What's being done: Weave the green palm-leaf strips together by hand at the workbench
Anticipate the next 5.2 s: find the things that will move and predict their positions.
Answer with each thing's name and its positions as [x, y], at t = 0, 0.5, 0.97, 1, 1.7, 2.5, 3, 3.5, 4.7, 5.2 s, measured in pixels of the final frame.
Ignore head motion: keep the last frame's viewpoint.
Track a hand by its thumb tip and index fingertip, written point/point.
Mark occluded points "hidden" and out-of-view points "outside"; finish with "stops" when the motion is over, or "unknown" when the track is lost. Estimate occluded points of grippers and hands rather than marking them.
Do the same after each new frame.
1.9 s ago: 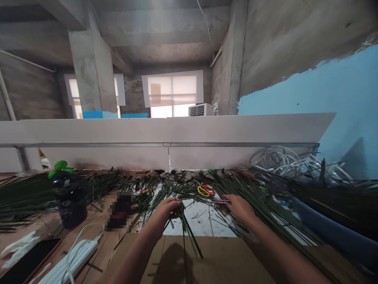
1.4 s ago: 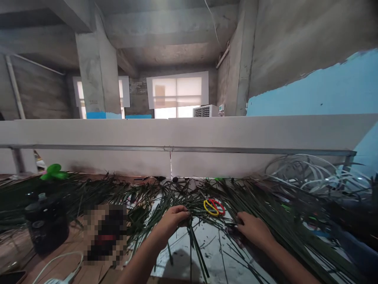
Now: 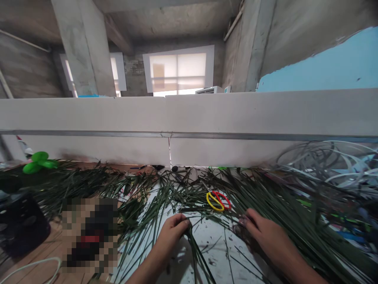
woven green palm-leaf piece: [188, 230] [185, 224] [194, 231] [194, 231] [200, 236] [199, 236] [201, 241] [202, 242] [203, 234] [206, 227]
pink-handled thread snips: [240, 223] [240, 208] [233, 225] [232, 225] [232, 225] [233, 225] [231, 226] [231, 227] [231, 221] hidden
left hand: [192, 221]/[189, 227] [186, 214]/[183, 220] [196, 220]/[190, 228] [196, 220]/[191, 229] [201, 225]/[197, 233] [200, 225]/[196, 233] [202, 227]/[198, 236] [201, 229]/[199, 237] [204, 224]/[201, 230] [203, 221]/[202, 219]
right hand: [245, 220]/[247, 229] [245, 206]/[235, 206] [232, 223]/[235, 237] [231, 223]/[234, 237] [229, 224]/[229, 238] [230, 224]/[231, 238] [228, 227]/[231, 241] [227, 227]/[232, 242] [232, 225]/[228, 224] unknown

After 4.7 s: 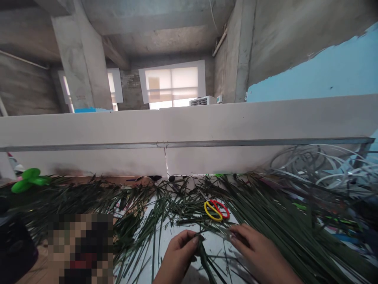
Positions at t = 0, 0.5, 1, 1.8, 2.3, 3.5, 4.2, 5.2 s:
woven green palm-leaf piece: [201, 248] [203, 240] [215, 247] [217, 253] [207, 249] [215, 255] [197, 242] [212, 252]
pink-handled thread snips: [229, 232] hidden hidden hidden hidden [239, 270] stops
left hand: [201, 237]/[200, 243] [200, 233]/[199, 232] [212, 244]/[211, 239] [220, 249]/[219, 251] [210, 237]/[210, 241] [216, 242]/[214, 243] [197, 224]/[194, 227] [208, 239]/[204, 239]

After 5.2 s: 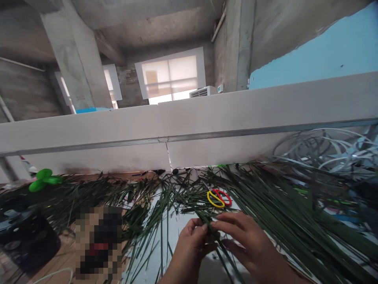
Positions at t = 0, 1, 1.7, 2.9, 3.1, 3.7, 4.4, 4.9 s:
woven green palm-leaf piece: [213, 234] [208, 240] [222, 254] [199, 228] [199, 228] [202, 246] [205, 245] [209, 252]
pink-handled thread snips: [236, 246] [236, 246] [236, 246] [236, 246] [236, 246] [231, 238] [230, 227] [233, 223]
left hand: [209, 222]/[205, 223] [211, 228]/[213, 236] [220, 238]/[224, 249] [195, 214]/[194, 227] [197, 215]/[194, 227] [203, 236]/[199, 241] [206, 231]/[200, 240] [209, 239]/[204, 246]
right hand: [228, 236]/[213, 226] [228, 224]/[223, 224] [224, 229]/[225, 234] [270, 239]/[261, 238] [269, 241]/[266, 245] [244, 241]/[238, 244] [244, 249]/[231, 236] [234, 219]/[233, 237]

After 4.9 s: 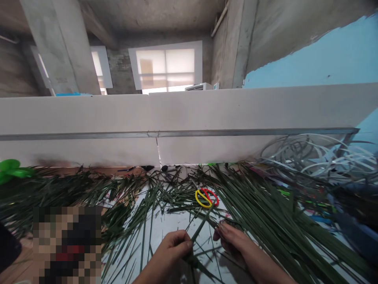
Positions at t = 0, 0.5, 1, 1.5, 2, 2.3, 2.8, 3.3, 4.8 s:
woven green palm-leaf piece: [192, 259] [195, 266] [196, 250] [199, 253] [198, 259] [199, 261] [195, 247] [191, 249] [193, 256]
pink-handled thread snips: [219, 229] [221, 229] [220, 242] [220, 242] [220, 242] [220, 242] [220, 242] [218, 227] [202, 244]
left hand: [194, 244]/[188, 252] [196, 255]/[192, 260] [196, 236]/[191, 244] [197, 243]/[193, 235] [196, 243]/[196, 247] [195, 246]/[197, 252] [189, 239]/[190, 244] [187, 237]/[187, 238] [187, 242]/[189, 243]
right hand: [220, 224]/[218, 242] [221, 226]/[221, 241] [219, 229]/[213, 217] [201, 231]/[207, 238] [200, 241]/[201, 245] [200, 241]/[202, 246] [223, 233]/[220, 235] [225, 235]/[224, 237] [200, 248]/[200, 255]

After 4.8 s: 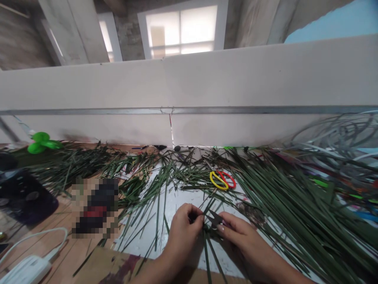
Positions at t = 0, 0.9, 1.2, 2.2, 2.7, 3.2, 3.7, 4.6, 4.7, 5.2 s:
woven green palm-leaf piece: [206, 230] [206, 232] [206, 232] [211, 235] [210, 236] [208, 233] [218, 237] [212, 228] [213, 228] [214, 241]
pink-handled thread snips: [219, 222] [218, 222] [218, 222] [224, 217] [228, 213] [237, 203] [237, 209] [238, 209] [239, 209] [238, 215]
left hand: [200, 217]/[202, 218] [198, 219]/[202, 222] [198, 219]/[202, 223] [201, 223]/[205, 228] [200, 222]/[203, 228] [200, 221]/[202, 227] [213, 224]/[213, 228] [203, 207]/[207, 221] [204, 206]/[206, 220] [216, 229]/[212, 233]
right hand: [216, 225]/[215, 231] [215, 227]/[217, 235] [215, 227]/[216, 234] [218, 220]/[221, 227] [220, 214]/[226, 219] [226, 203]/[231, 210] [221, 213]/[225, 217] [223, 211]/[222, 214] [223, 211]/[222, 214] [221, 222]/[221, 225]

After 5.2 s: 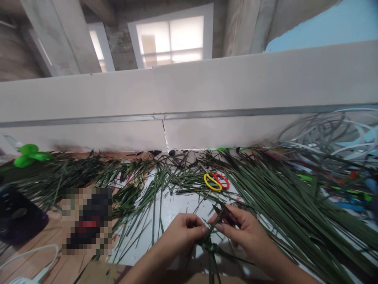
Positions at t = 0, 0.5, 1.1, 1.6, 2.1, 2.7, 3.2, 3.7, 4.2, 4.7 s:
woven green palm-leaf piece: [209, 244] [207, 237] [202, 224] [202, 226] [203, 227] [202, 228] [203, 229] [203, 230] [203, 230] [206, 233]
pink-handled thread snips: [228, 215] [228, 215] [221, 209] [223, 209] [216, 219] [213, 221] stops
left hand: [210, 231]/[206, 236] [206, 226]/[203, 227] [196, 216]/[196, 216] [195, 217]/[196, 219] [195, 217]/[198, 220] [196, 218]/[198, 221] [194, 218]/[198, 221] [194, 218]/[198, 221] [194, 220]/[197, 224] [195, 224]/[200, 227]
right hand: [214, 224]/[214, 227] [215, 223]/[213, 222] [215, 212]/[218, 218] [219, 212]/[216, 205] [214, 222]/[211, 224] [212, 227]/[210, 233] stops

